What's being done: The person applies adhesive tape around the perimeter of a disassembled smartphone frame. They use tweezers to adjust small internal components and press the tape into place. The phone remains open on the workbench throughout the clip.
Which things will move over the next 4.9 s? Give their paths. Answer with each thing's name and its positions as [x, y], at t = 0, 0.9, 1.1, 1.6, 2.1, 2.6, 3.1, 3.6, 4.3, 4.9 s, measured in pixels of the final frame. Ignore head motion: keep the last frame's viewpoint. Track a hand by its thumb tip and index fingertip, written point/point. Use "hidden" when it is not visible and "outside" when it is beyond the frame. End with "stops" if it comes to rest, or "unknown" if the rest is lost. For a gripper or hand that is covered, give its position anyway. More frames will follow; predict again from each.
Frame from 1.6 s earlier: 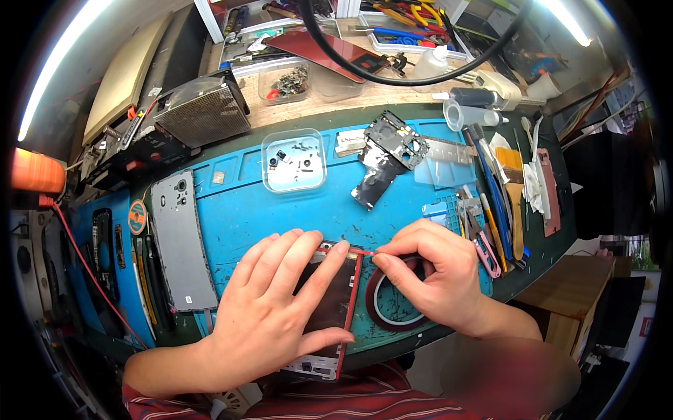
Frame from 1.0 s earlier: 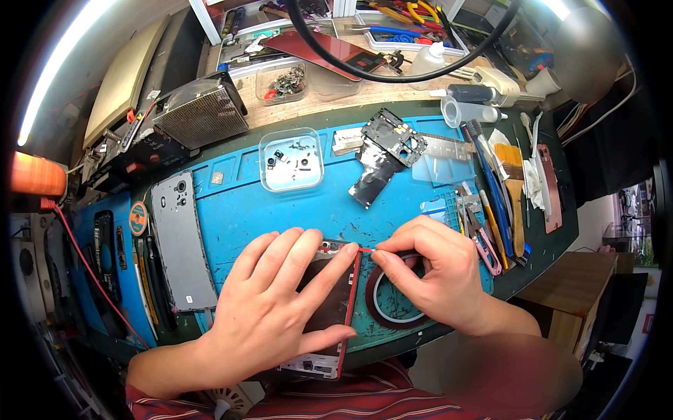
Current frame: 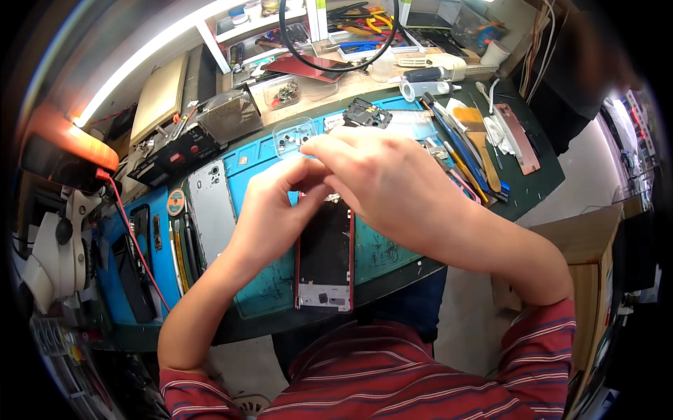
red smartphone frame: [325, 254] [365, 232] [356, 229] [356, 229] [356, 229] [356, 229] [356, 229] [356, 229] [356, 229] [356, 242]
red adhesive tape roll: [362, 174] [333, 154] [317, 149] [305, 143] [308, 141] [308, 142] [290, 136] [292, 139] [325, 159] [452, 234]
pink-handled snips: [459, 183] [459, 183] [440, 171] [366, 190] [350, 185] [349, 184] [360, 194] [345, 210] [415, 197] [470, 187]
left hand: [333, 196]/[330, 169] [309, 183]/[308, 176] [303, 176]/[299, 170] [300, 174]/[296, 167] [304, 175]/[298, 164] [303, 176]/[296, 167] [291, 166]/[288, 152] [295, 167]/[290, 159] [299, 164]/[304, 133] [353, 262]/[323, 214]
right hand: [335, 182]/[319, 156] [429, 264]/[417, 252] [455, 193]/[451, 166] [368, 206]/[373, 183] [354, 197]/[360, 184] [352, 197]/[359, 187] [369, 193]/[352, 159] [356, 200]/[323, 164] [460, 180]/[477, 147] [433, 205]/[417, 213]

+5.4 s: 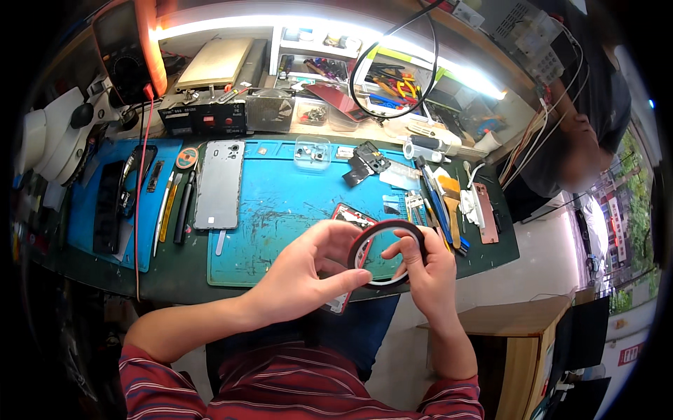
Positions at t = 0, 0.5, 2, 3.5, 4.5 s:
red adhesive tape roll: [387, 255] [380, 278] [389, 267] [370, 236] [367, 235]
left hand: [361, 268]/[356, 233] [358, 288]/[360, 266] [324, 249]/[336, 213] [318, 267]/[320, 210] [319, 267]/[316, 213]
right hand: [403, 239]/[395, 234] [376, 266]/[379, 256] [376, 235]/[373, 236] [349, 211]/[352, 209] [347, 217]/[349, 211]

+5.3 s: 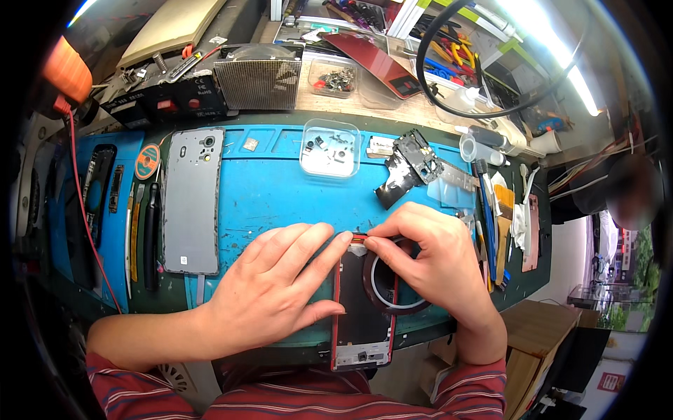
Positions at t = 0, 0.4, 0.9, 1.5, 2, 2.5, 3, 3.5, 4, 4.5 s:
red smartphone frame: [363, 302] [363, 304] [363, 305] [363, 305] [363, 305] [364, 303] [365, 306] [397, 315] stops
red adhesive tape roll: [400, 274] [399, 275] [398, 275] [399, 276] [399, 276] [427, 248] [362, 185] [312, 177] [289, 177] [291, 187]
pink-handled snips: [485, 279] [485, 279] [485, 279] [485, 279] [485, 279] [485, 279] [485, 279] [487, 278] [430, 272] [348, 259]
left hand: [334, 312]/[344, 239] [330, 306]/[344, 240] [324, 297]/[342, 240] [323, 297]/[343, 241] [327, 291]/[346, 237] [335, 275]/[343, 221] [332, 216]/[340, 201] [313, 224]/[305, 214] [299, 221]/[286, 214] [297, 234]/[277, 224]
right hand: [374, 243]/[380, 236] [371, 242]/[380, 236] [368, 243]/[380, 239] [370, 244]/[383, 241] [375, 251]/[381, 224] [421, 246]/[414, 213] [313, 353]/[362, 299] [466, 283]/[487, 261] [417, 292]/[432, 263] [345, 278]/[362, 265]

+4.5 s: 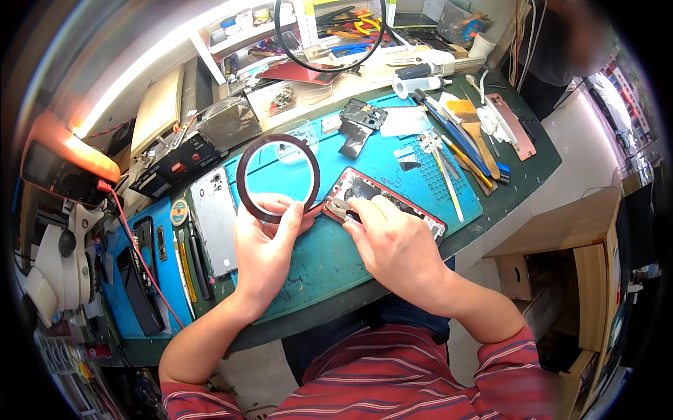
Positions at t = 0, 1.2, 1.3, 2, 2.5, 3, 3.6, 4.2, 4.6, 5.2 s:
red smartphone frame: [381, 207] [381, 207] [381, 207] [385, 221] [384, 220] [384, 220] [384, 220] [394, 220] [382, 229] [367, 229]
red adhesive tape roll: [279, 178] [340, 205] [361, 219] [447, 183] [431, 214] [403, 331] [483, 190] [477, 103] stops
pink-handled snips: [342, 210] [424, 183] [433, 208] [503, 185] [490, 218] [442, 306] [542, 190] [504, 114] [504, 125] [504, 144]
left hand: [297, 208]/[282, 209] [334, 246]/[319, 200] [352, 266]/[341, 205] [320, 232]/[324, 203] [341, 258]/[330, 204] [387, 323]/[397, 298] [402, 297]/[407, 279] [367, 272]/[394, 208] [374, 265]/[393, 198] [289, 294]/[299, 276]
right hand: [349, 227]/[358, 212] [387, 200]/[406, 163] [402, 204]/[403, 182] [482, 188]/[476, 181] [467, 232]/[457, 220] [411, 314]/[407, 299] [521, 182]/[507, 177] [508, 123]/[510, 128] [489, 149]/[491, 145] [501, 158]/[486, 142]

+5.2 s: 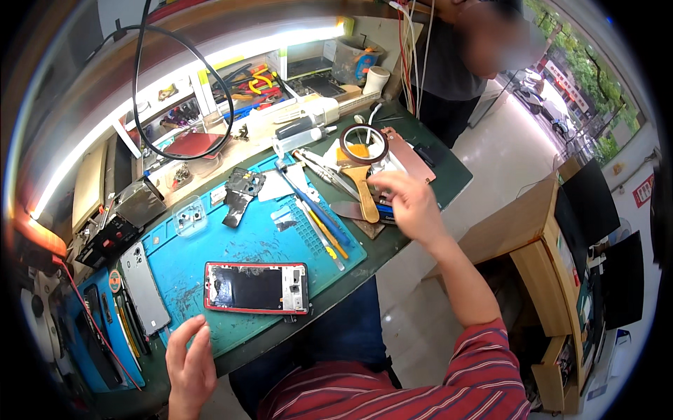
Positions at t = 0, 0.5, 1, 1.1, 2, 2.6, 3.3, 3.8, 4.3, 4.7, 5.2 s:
pink-handled snips: [393, 177] [391, 195] stops
flat metal blade tool: [170, 336] [170, 336] [170, 336] [170, 336] [187, 305] [213, 335] [251, 256] [243, 271] [243, 277] stops
left hand: [206, 345]/[209, 330] [222, 376]/[226, 362] [219, 368]/[180, 353] [219, 367]/[177, 352] [178, 334]/[174, 334] [226, 359]/[224, 362] [251, 334]/[218, 294] [251, 334]/[223, 297] stops
right hand: [391, 193]/[371, 180] [382, 240]/[381, 210] [402, 239]/[411, 198] [409, 235]/[413, 198] [404, 246]/[400, 209] [382, 276]/[385, 260] [242, 276]/[228, 261] [234, 288]/[228, 281] [237, 293]/[229, 285] stops

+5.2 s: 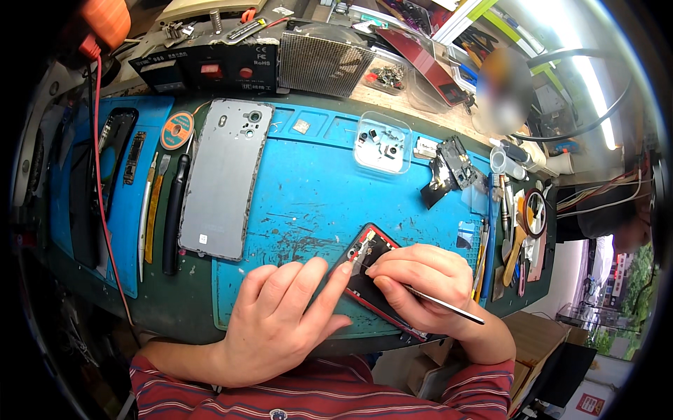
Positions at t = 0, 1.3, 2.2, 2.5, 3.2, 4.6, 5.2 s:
red smartphone frame: [382, 282] [391, 285] [395, 282] [397, 282] [385, 284] [386, 283] [389, 291]
flat metal blade tool: [428, 297] [455, 278] hidden hidden hidden hidden hidden
metal tweezers with yellow band: [476, 266] [476, 266] [476, 266] [476, 266] [409, 299] [386, 257] [434, 312]
left hand: [337, 320]/[344, 269] [331, 317]/[343, 268] [320, 296]/[331, 255] [328, 300]/[338, 260] [332, 311]/[343, 267] [331, 310]/[343, 267] [364, 322]/[364, 299]
right hand: [375, 281]/[378, 272] [400, 265]/[403, 248] [467, 257]/[478, 264] [492, 255]/[495, 247] [382, 287]/[379, 274] [388, 282]/[388, 261] [435, 304]/[396, 297]

